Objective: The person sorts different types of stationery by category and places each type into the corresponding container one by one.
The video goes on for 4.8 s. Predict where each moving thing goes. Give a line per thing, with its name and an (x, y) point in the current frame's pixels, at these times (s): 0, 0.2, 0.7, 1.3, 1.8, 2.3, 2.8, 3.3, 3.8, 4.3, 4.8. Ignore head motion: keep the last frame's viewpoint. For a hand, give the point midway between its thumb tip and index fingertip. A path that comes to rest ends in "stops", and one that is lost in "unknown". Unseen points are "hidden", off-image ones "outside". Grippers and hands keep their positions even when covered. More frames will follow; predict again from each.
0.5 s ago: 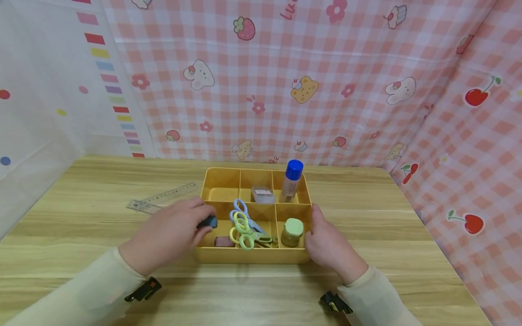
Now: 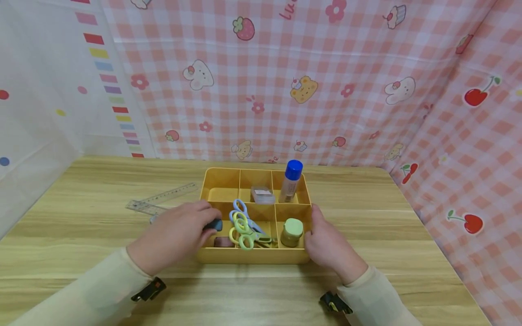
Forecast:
dark blue eraser: (214, 225) (215, 226) (218, 229) (221, 230) (221, 230) (222, 231) (221, 231) (221, 237) stops
left hand: (219, 225) (221, 226) (222, 227) (225, 230) (226, 231) (226, 231) (226, 232) (226, 230) (222, 226) (212, 210) (193, 205)

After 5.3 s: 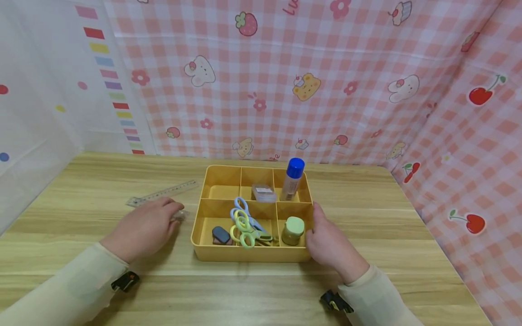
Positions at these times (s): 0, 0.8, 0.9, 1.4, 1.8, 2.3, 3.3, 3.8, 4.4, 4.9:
light gray eraser: hidden hidden hidden (165, 222) (164, 222) (164, 222) (167, 220) (169, 216) (178, 220) (185, 224)
left hand: (185, 211) (180, 217) (177, 217) (172, 218) (171, 219) (170, 219) (175, 216) (178, 214) (188, 217) (192, 220)

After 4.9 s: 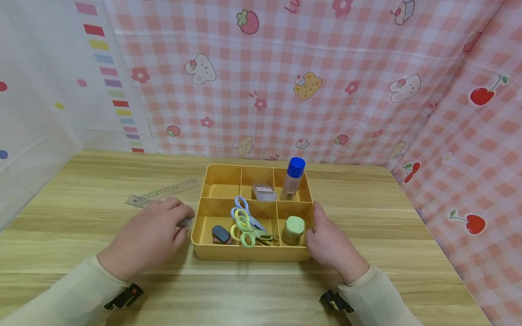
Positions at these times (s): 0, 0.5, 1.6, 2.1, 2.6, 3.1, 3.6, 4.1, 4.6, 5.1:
light gray eraser: (185, 223) (186, 223) (187, 223) (187, 225) (187, 225) (188, 226) (187, 226) (187, 227) (184, 218) (206, 218)
left hand: (193, 220) (194, 219) (194, 219) (195, 220) (195, 221) (195, 220) (196, 221) (196, 222) (193, 216) (214, 217)

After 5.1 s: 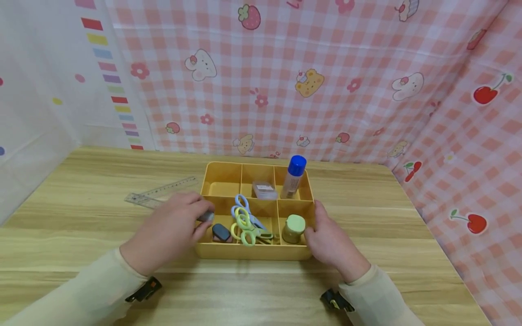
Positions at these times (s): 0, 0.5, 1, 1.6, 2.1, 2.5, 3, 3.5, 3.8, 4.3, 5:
light gray eraser: (206, 216) (206, 228) (205, 239) stops
clear plastic ruler: (164, 188) (164, 188) (164, 188) (165, 189) (166, 186) (163, 170) (187, 165) (207, 176) (213, 183) stops
left hand: (214, 215) (223, 222) (181, 193) (150, 197) (146, 192) (140, 177) (162, 170) (182, 175) (190, 179) (194, 181) (198, 184)

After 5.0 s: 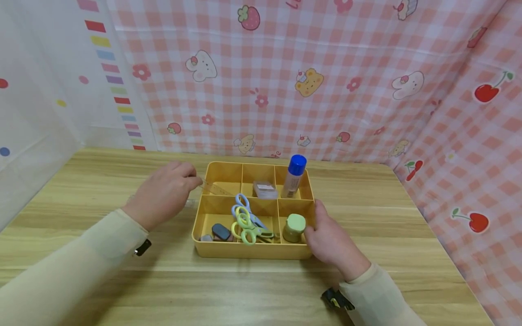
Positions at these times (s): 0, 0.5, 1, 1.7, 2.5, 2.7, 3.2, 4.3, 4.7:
clear plastic ruler: (189, 203) (189, 203) (189, 203) (189, 203) (161, 200) (162, 201) (164, 201) (168, 191) (165, 183)
left hand: (199, 183) (199, 183) (176, 175) (152, 195) (149, 200) (149, 200) (149, 202) (143, 198) (141, 190)

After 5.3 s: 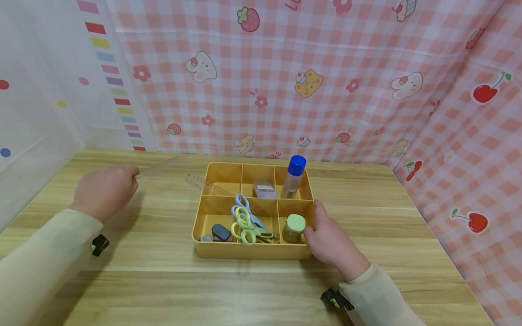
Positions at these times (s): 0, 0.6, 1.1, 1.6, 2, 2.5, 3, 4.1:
clear plastic ruler: (157, 165) (165, 158) (180, 160) (197, 167) (204, 172) (210, 180) (214, 186) hidden
left hand: (138, 180) (149, 171) (162, 170) (174, 172) (181, 174) (190, 177) (196, 180) unknown

